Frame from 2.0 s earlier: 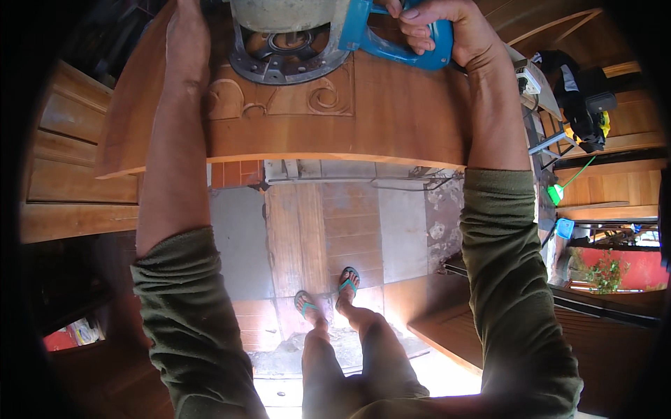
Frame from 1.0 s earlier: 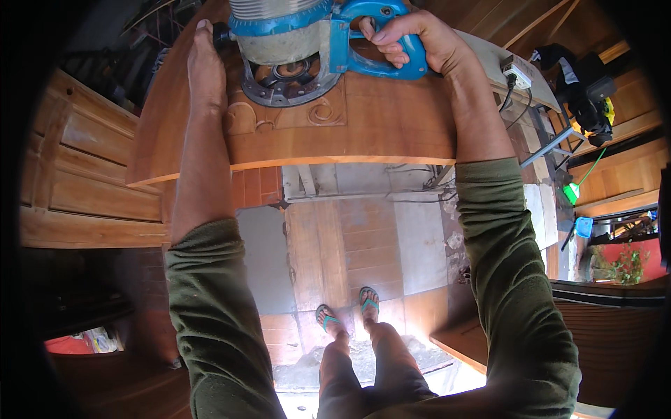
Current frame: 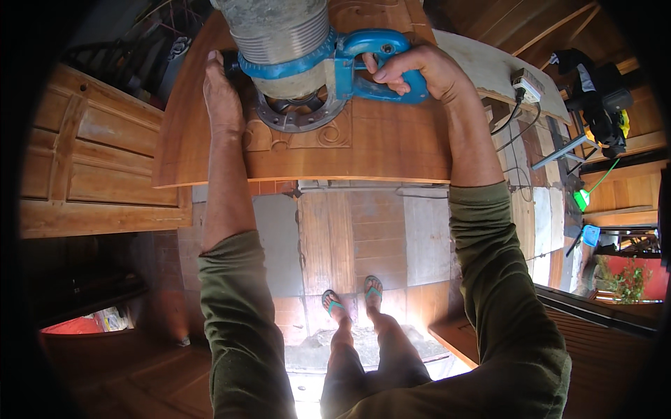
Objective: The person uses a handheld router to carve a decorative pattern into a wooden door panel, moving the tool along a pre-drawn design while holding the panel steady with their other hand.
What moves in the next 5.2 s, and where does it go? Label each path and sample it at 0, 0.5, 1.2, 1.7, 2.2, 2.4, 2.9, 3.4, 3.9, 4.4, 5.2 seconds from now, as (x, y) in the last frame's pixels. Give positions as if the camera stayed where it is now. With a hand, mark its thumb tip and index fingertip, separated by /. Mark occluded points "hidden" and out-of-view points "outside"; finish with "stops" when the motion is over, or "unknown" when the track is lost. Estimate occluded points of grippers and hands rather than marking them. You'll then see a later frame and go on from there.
blue and gray wood router: (292, 61) (293, 62) (295, 61) (300, 58) (302, 55) (302, 54) (306, 53) (313, 57) (304, 58) (302, 59) (298, 51)
left hand: (209, 54)/(239, 55) (206, 58)/(234, 54) (214, 47)/(238, 44) (224, 37)/(251, 40) (225, 35)/(244, 34) (229, 35)/(243, 32) (227, 37)/(246, 32) (239, 40)/(251, 33) (226, 40)/(242, 37) (226, 41)/(243, 37) (228, 43)/(248, 47)
right hand: (380, 76)/(380, 75) (379, 77)/(379, 76) (381, 72)/(376, 66) (388, 73)/(382, 67) (383, 75)/(380, 69) (383, 74)/(380, 68) (383, 73)/(383, 69) (389, 77)/(388, 75) (384, 75)/(383, 74) (384, 75)/(382, 72) (385, 57)/(401, 63)

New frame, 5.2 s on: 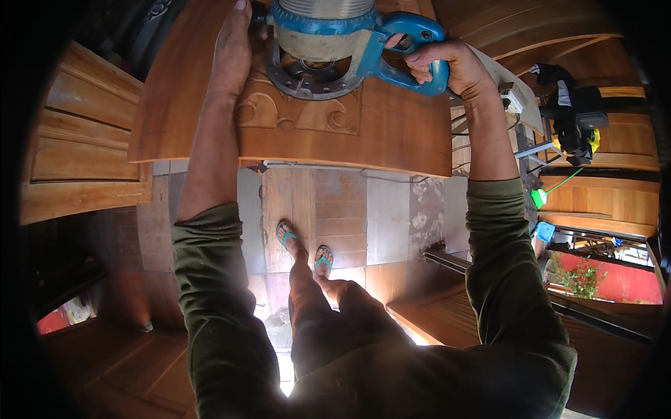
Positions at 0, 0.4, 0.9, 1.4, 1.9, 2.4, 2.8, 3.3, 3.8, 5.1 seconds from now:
blue and gray wood router: (325, 29) (325, 31) (321, 21) (393, 1) (404, 9) (384, 10) (378, 11) (377, 15) (383, 14) (385, 21)
left hand: (248, 4)/(262, 12) (248, 10)/(263, 24) (239, 17)/(255, 23) outside/(329, 8) outside/(355, 18) (328, 7)/(330, 21) (322, 4)/(323, 22) (322, 0)/(323, 18) outside/(322, 21) (316, 116)/(303, 86)
right hand: (412, 57)/(424, 65) (416, 54)/(406, 52) (414, 37)/(400, 33) (455, 22)/(439, 24) (462, 23)/(442, 20) (442, 20)/(441, 26) (434, 22)/(430, 26) (431, 25)/(428, 32) (431, 28)/(428, 35) (432, 24)/(422, 29)

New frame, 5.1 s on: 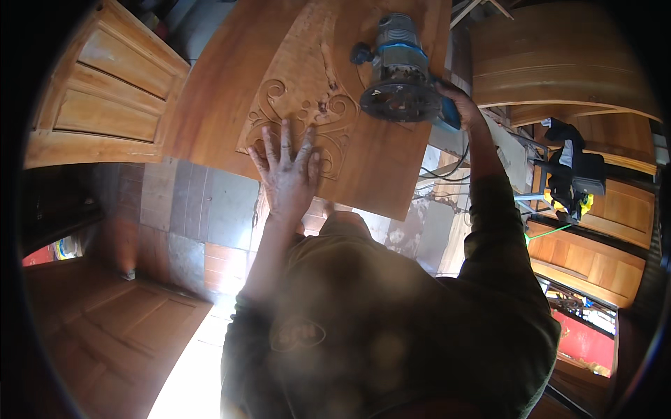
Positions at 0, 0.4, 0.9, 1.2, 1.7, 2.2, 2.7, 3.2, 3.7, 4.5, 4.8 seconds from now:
blue and gray wood router: (401, 69) (402, 73) (396, 75) (390, 74) (392, 70) (390, 68) (390, 68) (387, 69) (388, 70) (395, 96) (398, 112)
left hand: (316, 155)/(312, 128) (318, 149)/(313, 126) (318, 147)/(310, 122) (316, 148)/(309, 127) (313, 145)/(307, 127) (314, 147)/(307, 126) (313, 147)/(305, 125) (313, 146)/(306, 123) (314, 147)/(308, 123) (286, 102)/(284, 88) (282, 117)/(284, 101)
right hand: (439, 83)/(432, 82) (440, 87)/(429, 86) (439, 86)/(428, 85) (435, 87)/(426, 86) (435, 85)/(427, 87) (434, 84)/(429, 91) (433, 85)/(428, 92) (434, 84)/(425, 83) (432, 87)/(424, 84) (441, 85)/(432, 95) (440, 93)/(433, 98)

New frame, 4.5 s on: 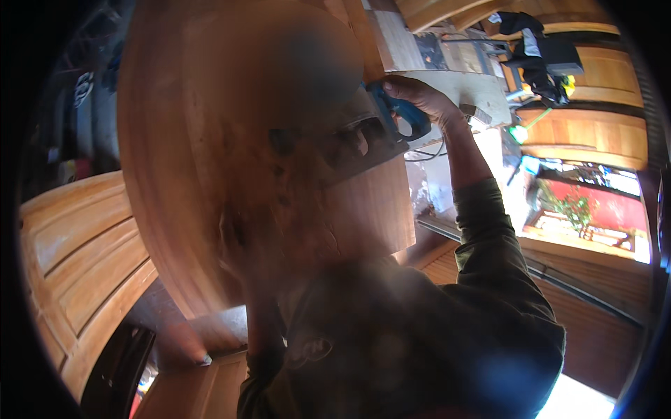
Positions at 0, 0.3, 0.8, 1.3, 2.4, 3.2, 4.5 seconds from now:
blue and gray wood router: (341, 120) (354, 134) (358, 138) (346, 118) (348, 120) (332, 116) (336, 114)
left hand: (242, 216)/(230, 201) (249, 224)/(240, 208) (254, 228)/(245, 209) (248, 228)/(240, 212) (251, 226)/(244, 210) (247, 210)/(238, 194) (285, 134)/(276, 117)
right hand: (386, 82)/(380, 92) (389, 92)/(382, 91) (391, 91)/(381, 95) (391, 88)/(380, 94) (389, 91)/(380, 90) (377, 97)/(381, 92) (368, 189)/(377, 182)

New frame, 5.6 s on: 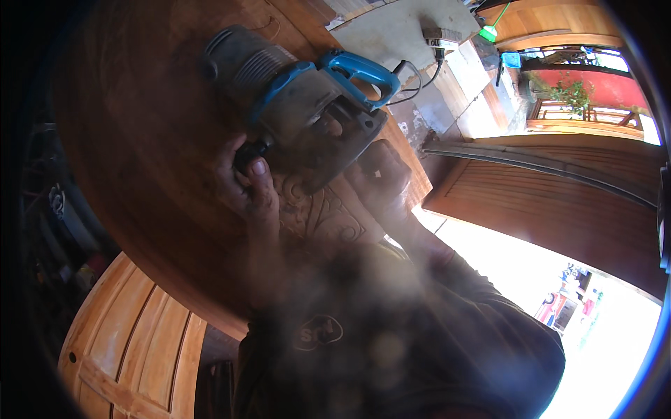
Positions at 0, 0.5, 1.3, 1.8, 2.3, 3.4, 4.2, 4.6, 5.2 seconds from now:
blue and gray wood router: (294, 103) (293, 99) (290, 102) (266, 94) (257, 88) (254, 67) (253, 89) (259, 108) (215, 138)
left hand: (255, 160)/(240, 138) (257, 159)/(240, 138) (232, 164)/(228, 145) (195, 285)/(181, 276) (257, 296)/(227, 303) (255, 295)/(226, 303) (233, 291)/(214, 286) (205, 155)/(205, 155) (152, 183)/(175, 181)
right hand: (345, 161)/(357, 149) (343, 161)/(356, 147) (412, 95)/(415, 86) (335, 61)/(335, 52) (332, 61)/(321, 44) (321, 48)/(320, 27) (324, 59)/(311, 37) (330, 66)/(322, 55) (297, 104)/(300, 96)

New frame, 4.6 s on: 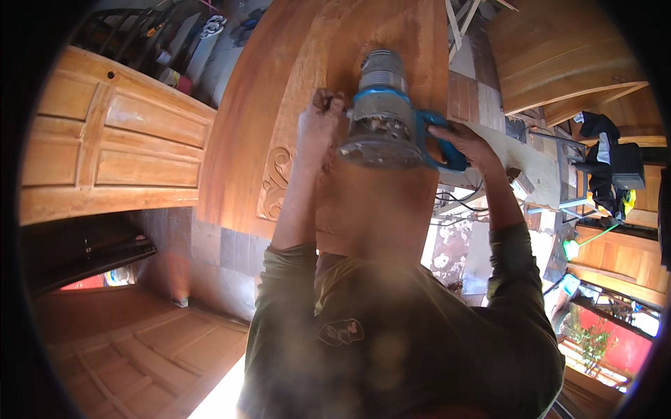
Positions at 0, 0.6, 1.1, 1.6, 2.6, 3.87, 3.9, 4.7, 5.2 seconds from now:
blue and gray wood router: (382, 111) (353, 95) (297, 85) (295, 86) (296, 79) stops
left hand: (341, 96)/(337, 100) (309, 76)/(314, 91) (256, 60)/(264, 71) (253, 58)/(261, 50) (254, 49)/(268, 49) (254, 48)/(258, 40) stops
right hand: (433, 129)/(436, 125) (399, 119)/(404, 122) (349, 96)/(365, 81) (339, 95)/(348, 79) (337, 100)/(342, 99) stops

